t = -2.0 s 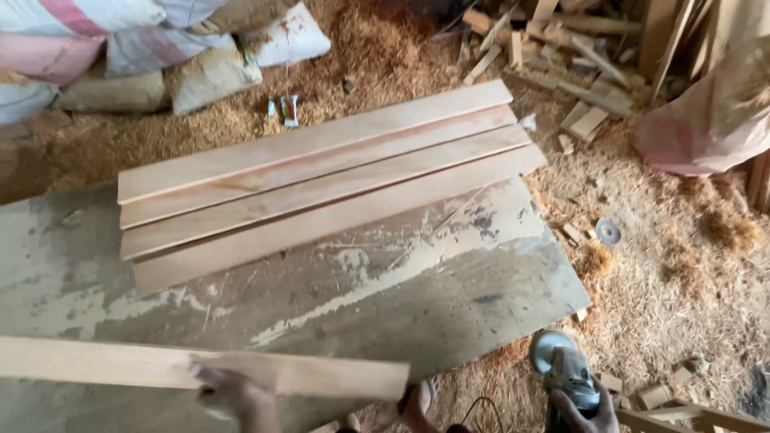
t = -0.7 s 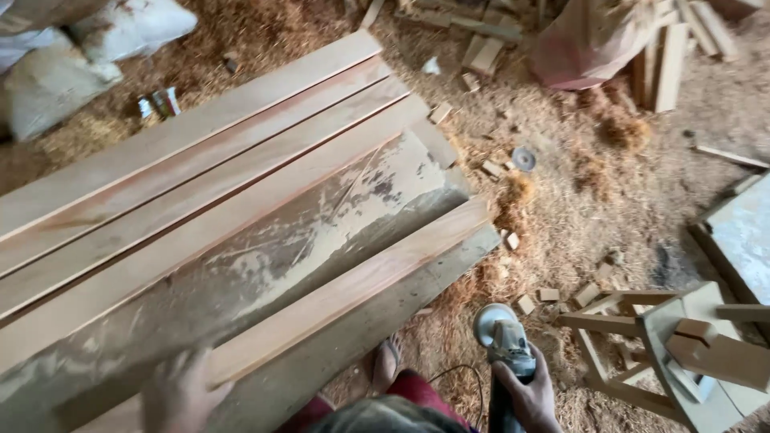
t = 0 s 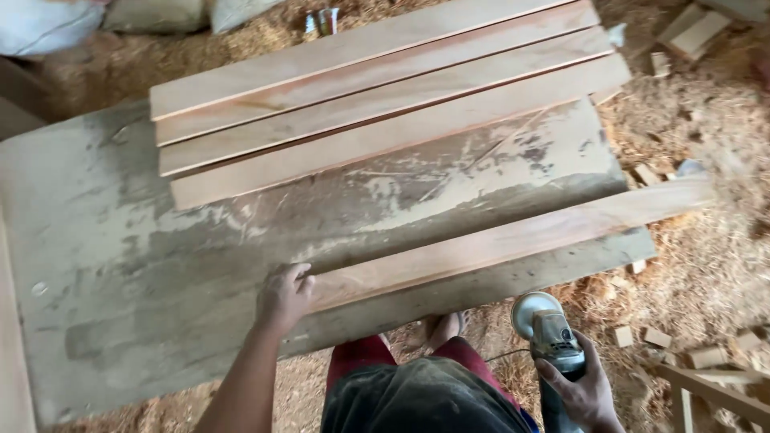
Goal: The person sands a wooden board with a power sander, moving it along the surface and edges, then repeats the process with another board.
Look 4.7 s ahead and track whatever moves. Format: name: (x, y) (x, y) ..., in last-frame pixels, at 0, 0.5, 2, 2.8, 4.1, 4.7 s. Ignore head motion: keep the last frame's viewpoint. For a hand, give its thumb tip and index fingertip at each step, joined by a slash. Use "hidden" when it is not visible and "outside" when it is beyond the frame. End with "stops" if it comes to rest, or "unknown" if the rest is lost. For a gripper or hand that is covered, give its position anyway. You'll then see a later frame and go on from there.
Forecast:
long narrow wooden board: (499, 244) (474, 241) (435, 231) (467, 234) (341, 273) (345, 259)
handheld power sander (angle grinder): (555, 346) (438, 345) (325, 342) (452, 307) (475, 321) (350, 310)
left hand: (313, 279)/(309, 267) (298, 290)/(296, 273) (307, 294)/(303, 276) (302, 299)/(297, 284) (233, 296)/(225, 281) (341, 257)/(331, 254)
right hand: (541, 363)/(568, 333) (421, 366)/(455, 318) (307, 369)/(334, 319) (433, 327)/(453, 285) (457, 327)/(490, 289) (337, 332)/(360, 285)

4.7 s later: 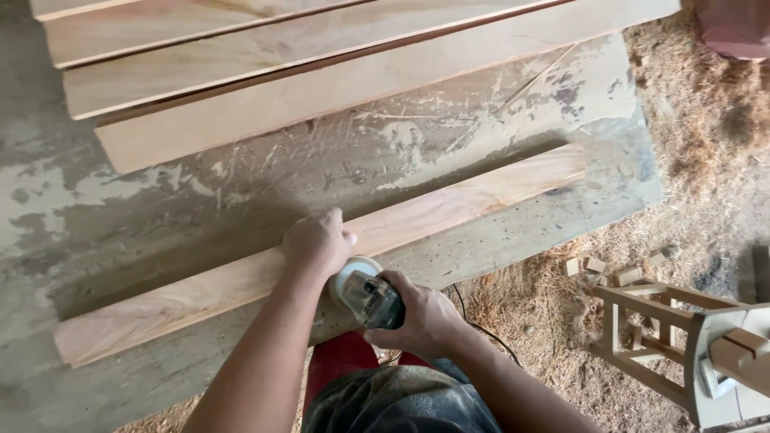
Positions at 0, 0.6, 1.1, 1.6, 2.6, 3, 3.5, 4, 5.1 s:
long narrow wooden board: (359, 237) (348, 247) (338, 258) (341, 255) (344, 252) (343, 253) (344, 252) hidden (338, 240)
handheld power sander (angle grinder): (380, 307) (494, 272) (582, 244) (595, 242) (615, 239) (600, 242) (608, 241) (549, 252) (606, 296)
left hand: (353, 233)/(337, 228) (355, 248)/(319, 250) (342, 254)/(305, 256) stops
right hand: (371, 338)/(384, 273) (480, 297)/(488, 248) (566, 262)/(575, 223) (584, 259)/(592, 223) (606, 247)/(615, 216) (589, 254)/(594, 220) (596, 250)/(607, 219) (548, 272)/(546, 226) (598, 300)/(606, 268)

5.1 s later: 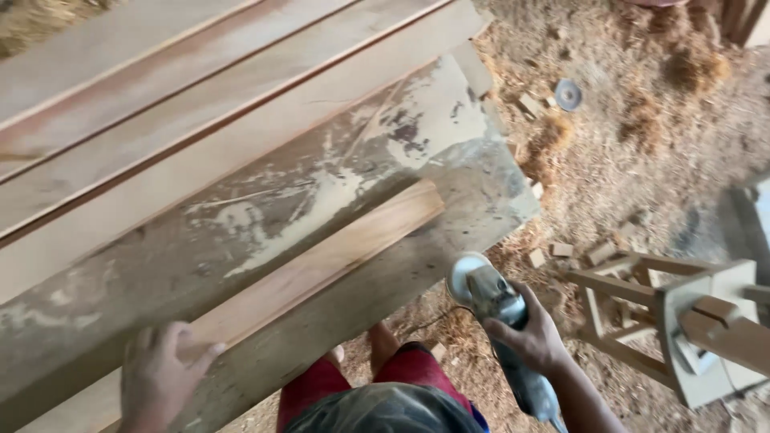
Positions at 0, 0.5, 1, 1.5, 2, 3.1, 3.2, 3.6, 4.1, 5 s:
long narrow wooden board: (223, 327) (205, 333) (279, 299) (306, 271) (317, 272) (314, 261) (322, 256) (360, 242) (375, 236) (203, 347)
handheld power sander (angle grinder): (502, 313) (465, 371) (435, 405) (409, 404) (249, 402) (233, 398) (254, 385) (360, 317) (514, 221) (241, 388)
left hand: (212, 344)/(177, 346) outside/(54, 387) (176, 389)/(166, 342) (132, 388)/(122, 372) (187, 387)/(179, 373) (198, 382)/(185, 369) (199, 383)/(186, 367) (194, 382)/(184, 364) (172, 395)/(163, 369) (155, 390)/(139, 365)
right hand: (486, 324)/(506, 278) (442, 390)/(478, 343) (415, 419)/(455, 372) (382, 428)/(428, 370) outside/(274, 356) outside/(252, 357) (223, 426)/(273, 344) (331, 342)/(375, 283) (491, 220)/(518, 202) (210, 424)/(270, 336)

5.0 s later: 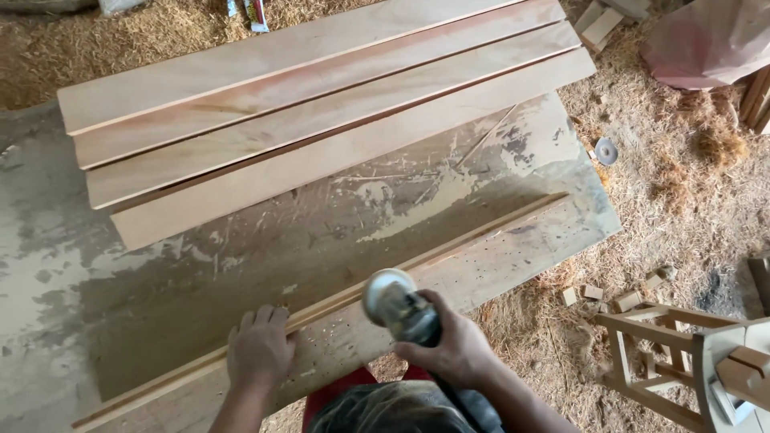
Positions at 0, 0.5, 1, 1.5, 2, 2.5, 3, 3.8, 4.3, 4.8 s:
long narrow wooden board: (337, 302) (338, 301) (325, 312) (321, 313) (320, 314) (325, 309) (329, 304) (415, 257) (477, 236) (464, 228)
handheld power sander (angle grinder): (414, 322) (419, 306) (564, 251) (609, 238) (435, 305) (583, 252) (599, 295) (524, 350) (486, 339) (433, 300)
left hand: (296, 334)/(283, 310) (291, 336)/(281, 319) (280, 343)/(276, 322) (280, 342)/(274, 320) (270, 351)/(263, 326) unknown
right hand: (401, 343)/(429, 287) (404, 332)/(423, 279) (544, 256)/(562, 231) (593, 231)/(611, 225) (431, 330)/(441, 275) (561, 255)/(577, 235) (591, 290)/(606, 281) (509, 358)/(535, 332) (468, 356)/(500, 312) (411, 316)/(439, 275)

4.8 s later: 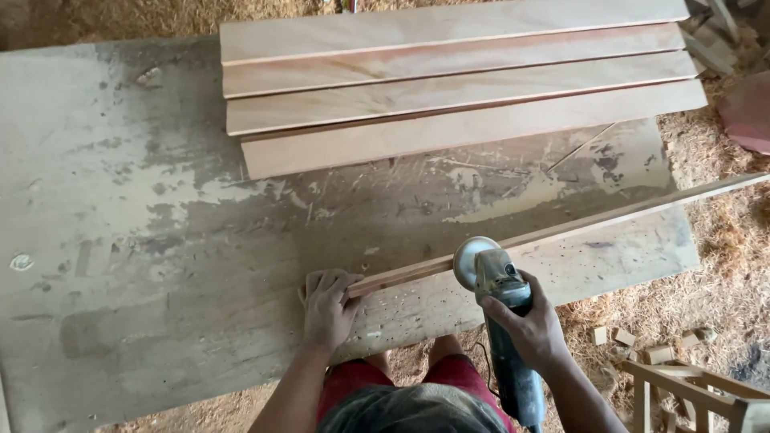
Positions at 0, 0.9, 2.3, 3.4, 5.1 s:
long narrow wooden board: (547, 233) (535, 221) (530, 238) (450, 260) hidden
handheld power sander (angle grinder): (504, 296) (405, 303) (629, 281) (467, 299) (690, 264)
left hand: (362, 297)/(359, 280) (363, 294)/(361, 279) (337, 310)/(334, 292) (358, 301)/(348, 284) unknown
right hand: (484, 305)/(509, 275) (387, 325)/(413, 277) (616, 274)/(627, 271) (456, 319)/(478, 274) (686, 253)/(684, 251)

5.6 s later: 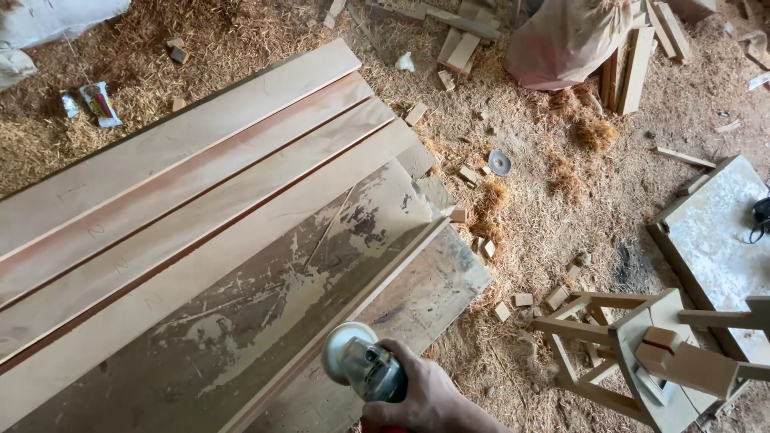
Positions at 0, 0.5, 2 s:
handheld power sander (angle grinder): (378, 376) (432, 382) outside
right hand: (371, 410)/(379, 343) (414, 413)/(437, 349) outside/(368, 400)

